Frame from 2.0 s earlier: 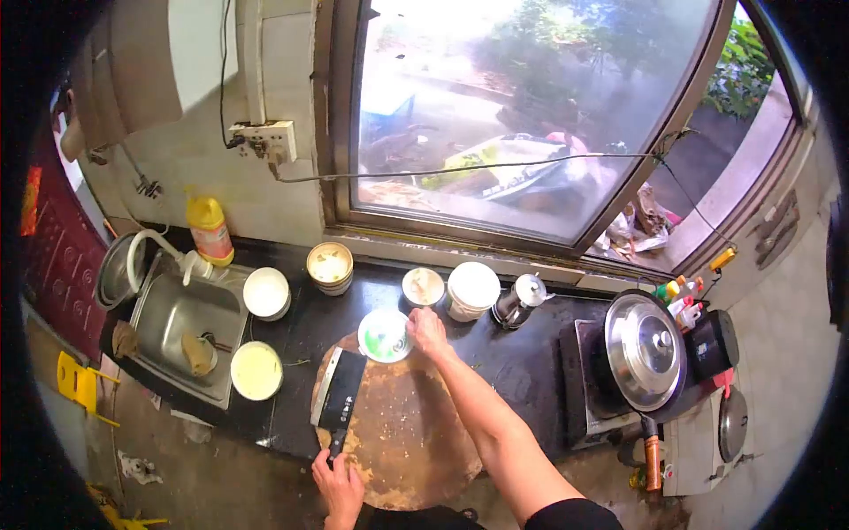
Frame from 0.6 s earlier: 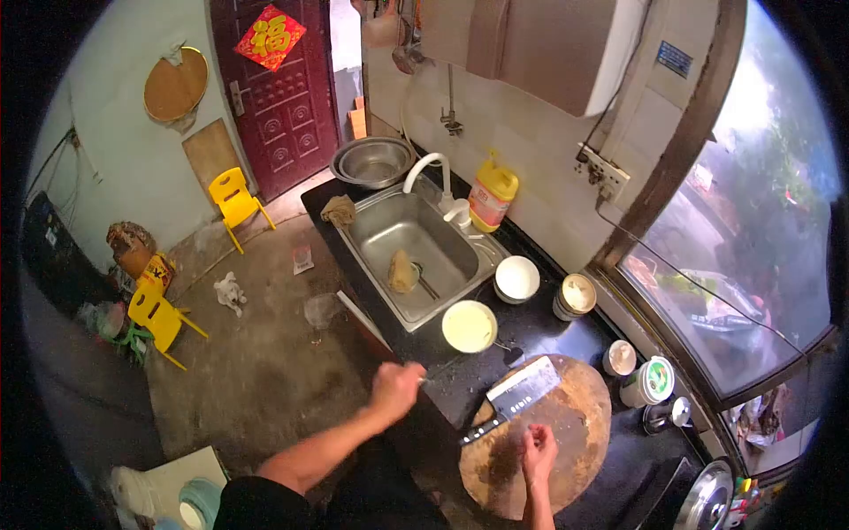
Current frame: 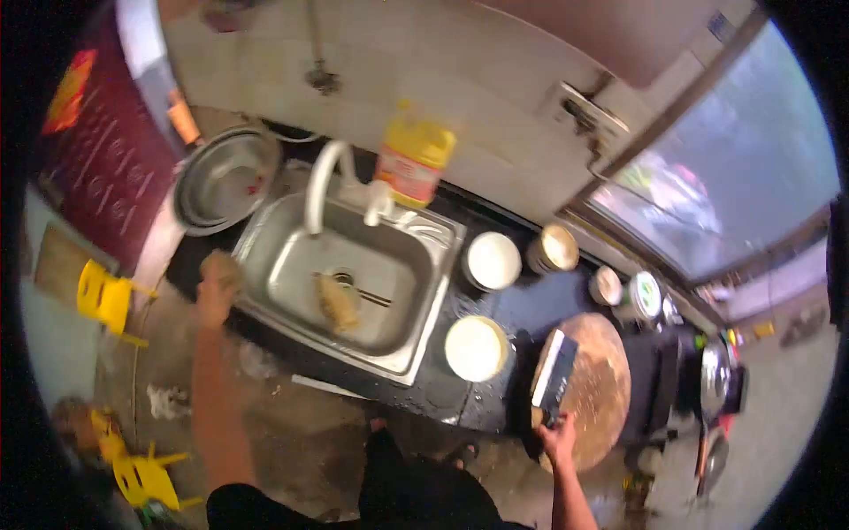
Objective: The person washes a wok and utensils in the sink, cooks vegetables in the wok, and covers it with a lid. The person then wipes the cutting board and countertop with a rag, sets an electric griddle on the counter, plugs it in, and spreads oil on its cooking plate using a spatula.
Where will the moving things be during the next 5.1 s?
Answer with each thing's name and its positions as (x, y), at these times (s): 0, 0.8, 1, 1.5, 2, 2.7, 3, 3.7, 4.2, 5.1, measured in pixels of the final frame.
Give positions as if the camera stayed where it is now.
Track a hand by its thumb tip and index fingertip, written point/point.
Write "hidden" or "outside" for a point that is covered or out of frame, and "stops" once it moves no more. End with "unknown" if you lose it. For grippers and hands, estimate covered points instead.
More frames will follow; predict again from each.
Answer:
black-handled cleaver: (553, 376) (578, 472) outside outside outside (626, 473) (624, 463) (627, 453) (628, 450) (619, 389)
brown rag: (222, 272) (558, 509) (554, 515) outside outside (566, 382) (575, 363) (610, 377) (611, 427) (575, 337)
left hand: (232, 285)/(223, 257) (541, 517)/(575, 510) (560, 505)/(585, 501) outside outside (574, 376)/(586, 354) (570, 375)/(588, 355) (610, 385)/(617, 384) (612, 432)/(627, 427) (569, 359)/(573, 336)
right hand: (538, 430)/(559, 416) (540, 528)/(550, 526) outside outside outside (594, 508)/(596, 512) (591, 476)/(596, 476) (595, 473)/(600, 472) (596, 473)/(600, 470) (609, 431)/(625, 420)

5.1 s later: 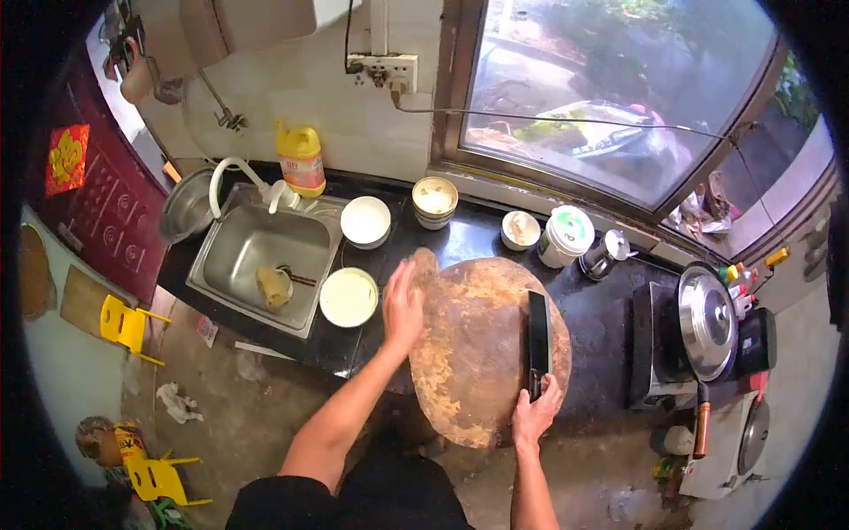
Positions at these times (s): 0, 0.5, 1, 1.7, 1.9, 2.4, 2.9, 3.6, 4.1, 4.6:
brown rag: (422, 268) (399, 342) (375, 370) (375, 355) (376, 354) (377, 356) (384, 354) (341, 380) (341, 380) (361, 353)
thin green vegetable scrap: (391, 291) (391, 291) (391, 291) (392, 290) (393, 290) (393, 292) (420, 265) hidden hidden hidden
left hand: (416, 291)/(412, 265) (391, 352)/(397, 335) (360, 381)/(369, 363) (362, 365)/(363, 348) (361, 363)/(362, 345) (361, 364)/(362, 343) (373, 359)/(374, 340) (340, 317)/(347, 307) (130, 490)/(134, 491) (360, 382)/(356, 354)
right hand: (526, 393)/(548, 378) (513, 378)/(531, 358) (395, 293)/(394, 290) (402, 301)/(400, 298) (408, 298)/(406, 296) (404, 294)/(405, 295) (426, 269)/(422, 262) (438, 288)/(435, 280) (355, 405)/(345, 389) (414, 457)/(409, 445)

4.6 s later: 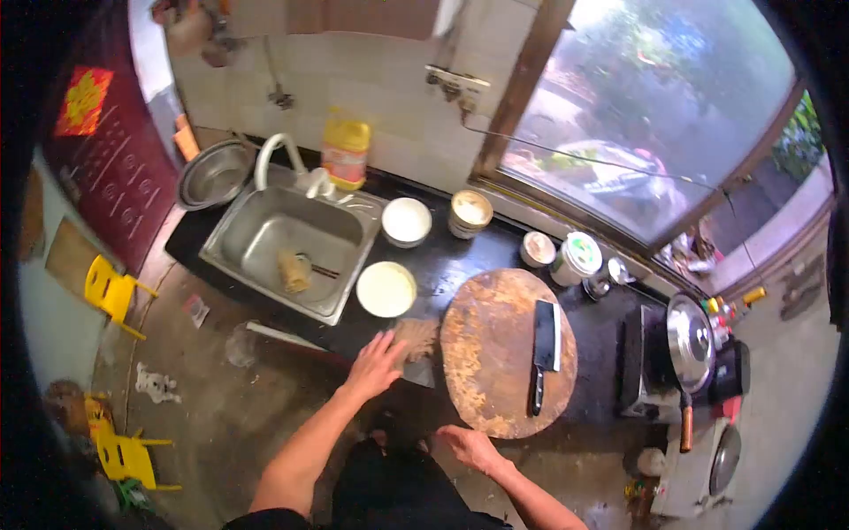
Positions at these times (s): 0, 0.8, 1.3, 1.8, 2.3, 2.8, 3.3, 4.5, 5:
brown rag: (415, 338) (568, 460) (595, 311) (609, 389) (610, 378) (606, 344) (590, 390) (355, 375) (571, 455)
left hand: (398, 369)/(398, 342) (542, 460)/(558, 441) (539, 422)/(550, 408) (478, 405)/(466, 418) (483, 399)/(489, 402) (476, 383)/(479, 387) (431, 406)/(442, 411) (276, 524)/(310, 527) unknown
right hand: (446, 443)/(440, 432) (593, 467)/(578, 451) (576, 314)/(581, 301) (597, 404)/(598, 391) (608, 397)/(607, 387) (596, 348)/(597, 334) (575, 409)/(579, 396) (371, 386)/(360, 374) unknown

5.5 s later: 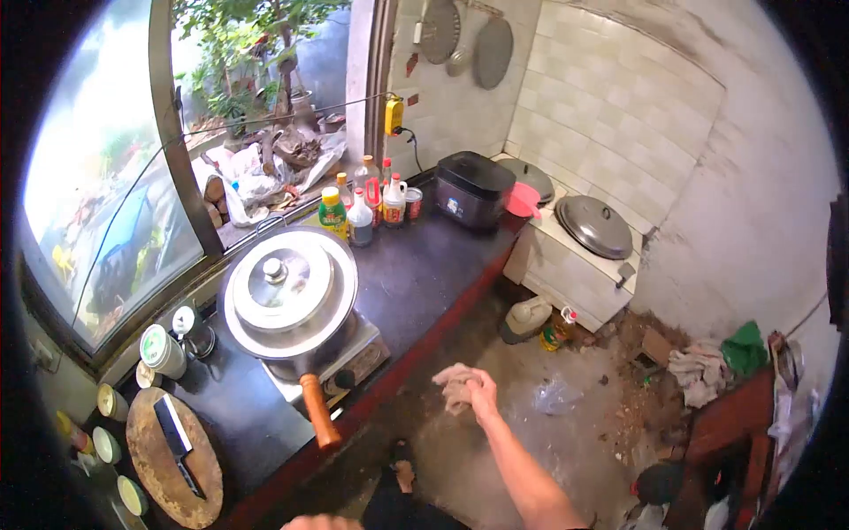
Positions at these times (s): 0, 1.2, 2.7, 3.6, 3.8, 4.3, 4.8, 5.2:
brown rag: (456, 387) (398, 264) (397, 269) (295, 529) outside hidden hidden hidden
left hand: outside (425, 282)/(434, 283) (444, 336)/(445, 333) outside outside unknown
right hand: (469, 382)/(469, 371) (404, 279)/(394, 270) (411, 291)/(403, 279) (283, 518)/(283, 519) outside (174, 509)/(182, 516) (217, 459)/(221, 465) (225, 455)/(235, 445)

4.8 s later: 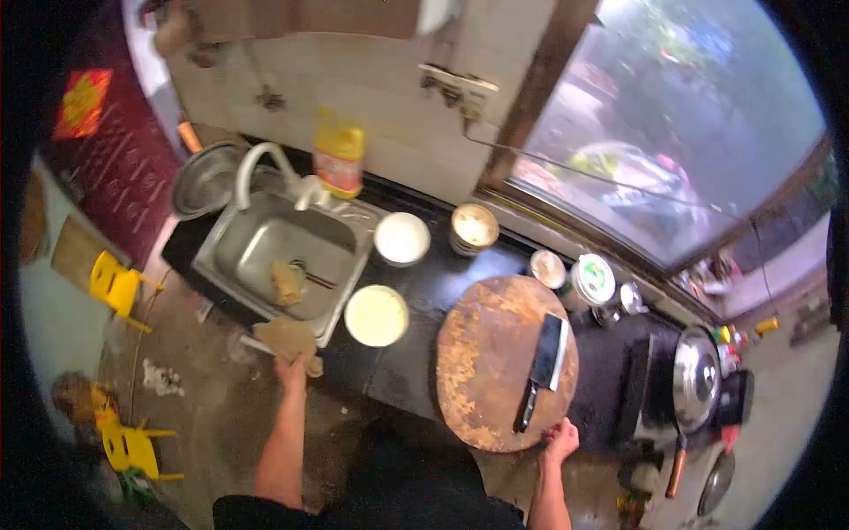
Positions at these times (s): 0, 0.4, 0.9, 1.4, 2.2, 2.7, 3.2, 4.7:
brown rag: (288, 341) (289, 342) (289, 342) (289, 342) (289, 342) (289, 342) (289, 342) (397, 311)
round wooden cutting board: (507, 363) (503, 363) (516, 369) (570, 401) stops
bowl of pale yellow batter: (377, 315) (377, 315) (377, 315) (377, 315) (375, 314) (388, 316) (517, 353) (581, 375)
left hand: (303, 355)/(288, 346) (436, 353)/(423, 331) (468, 350)/(454, 335) (544, 380)/(527, 360) (339, 315)/(348, 315) (351, 312)/(364, 314) (483, 340)/(487, 337) (423, 311)/(417, 294)
right hand: (566, 420)/(560, 424) (556, 412)/(563, 408) (569, 411)/(571, 406) (603, 449)/(601, 446) (470, 336)/(463, 329) (429, 309)/(418, 306) (560, 360)/(547, 351) (643, 411)/(631, 402)

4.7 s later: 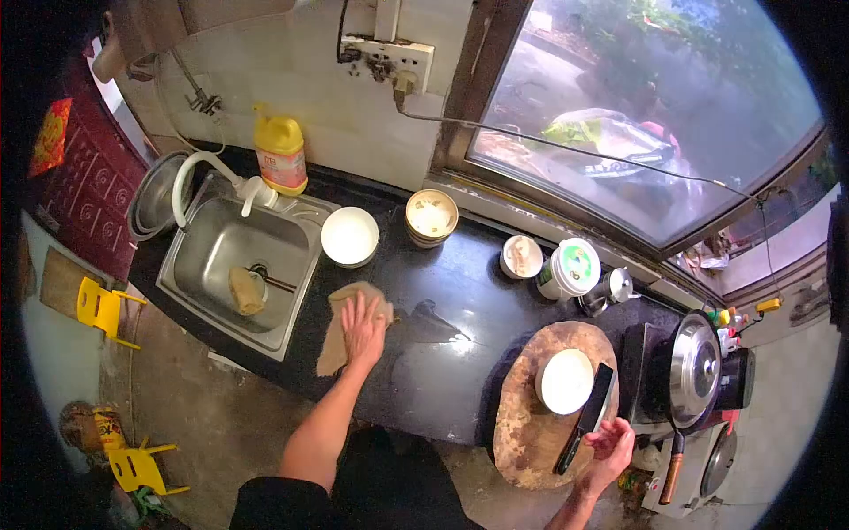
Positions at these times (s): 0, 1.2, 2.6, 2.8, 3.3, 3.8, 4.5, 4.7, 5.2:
brown rag: (352, 319) (376, 276) (442, 402) (408, 406) (325, 376) (147, 281) (139, 312) (127, 298) (133, 276)
stack of white bowls: (350, 236) (353, 211) (355, 200) stops
left hand: (380, 317)/(372, 298) (342, 228)/(333, 223) (259, 395)/(260, 387) (256, 422)/(257, 412) (203, 383)/(207, 375) (137, 367)/(138, 364) (129, 333)/(130, 326) (124, 307)/(119, 287) (133, 303)/(124, 278)
right hand: (633, 432)/(620, 419) (378, 272)/(381, 257) (436, 411)/(452, 400) (423, 410)/(430, 398) (313, 390)/(323, 379) (145, 303)/(143, 293) (139, 309)/(136, 299) (127, 295)/(129, 290) (128, 300)/(130, 295)

